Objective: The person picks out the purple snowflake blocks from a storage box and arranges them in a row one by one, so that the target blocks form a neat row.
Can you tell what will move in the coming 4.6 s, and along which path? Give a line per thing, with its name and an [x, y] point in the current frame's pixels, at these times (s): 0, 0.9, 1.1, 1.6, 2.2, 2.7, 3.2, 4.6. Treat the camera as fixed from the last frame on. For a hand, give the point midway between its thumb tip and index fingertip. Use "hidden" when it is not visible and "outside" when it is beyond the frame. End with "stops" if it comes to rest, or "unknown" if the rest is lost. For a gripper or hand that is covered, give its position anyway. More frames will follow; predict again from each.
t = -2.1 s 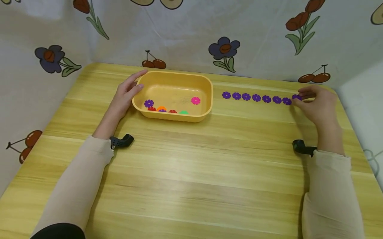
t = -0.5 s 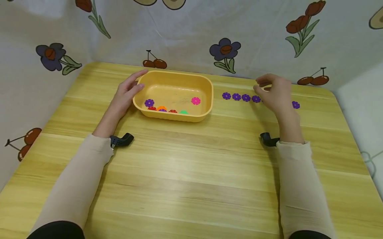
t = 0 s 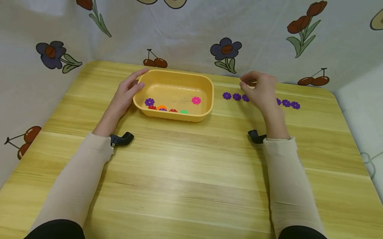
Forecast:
purple snowflake block: [150, 102] [150, 102] [150, 102] [150, 102] [150, 102] [150, 102] [148, 102] [161, 95]
right hand: [244, 81] [215, 75] [211, 76] [192, 76] [172, 84] [150, 97] [145, 103] [159, 95]

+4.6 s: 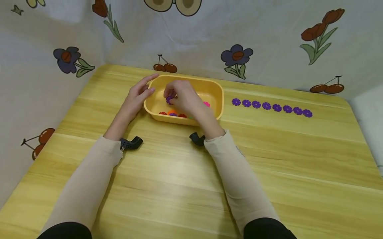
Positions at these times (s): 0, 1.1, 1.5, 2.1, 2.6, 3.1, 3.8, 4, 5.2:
purple snowflake block: [171, 100] [228, 86] [251, 88] [265, 90] [294, 98] [315, 104] [319, 114] [319, 114] hidden
right hand: [169, 100] [232, 83] [254, 84] [268, 86] [299, 93] [320, 97] [323, 107] [323, 106] [315, 94]

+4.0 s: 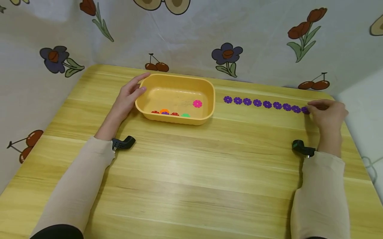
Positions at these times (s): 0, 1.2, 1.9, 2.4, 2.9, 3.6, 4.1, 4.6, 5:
purple snowflake block: [165, 114] [165, 114] [165, 114] [165, 114] [165, 114] [165, 114] [166, 108] [167, 106] [170, 101]
right hand: [310, 102] [302, 91] [256, 83] [211, 84] [182, 97] [163, 108] [165, 108] [165, 108] [169, 103]

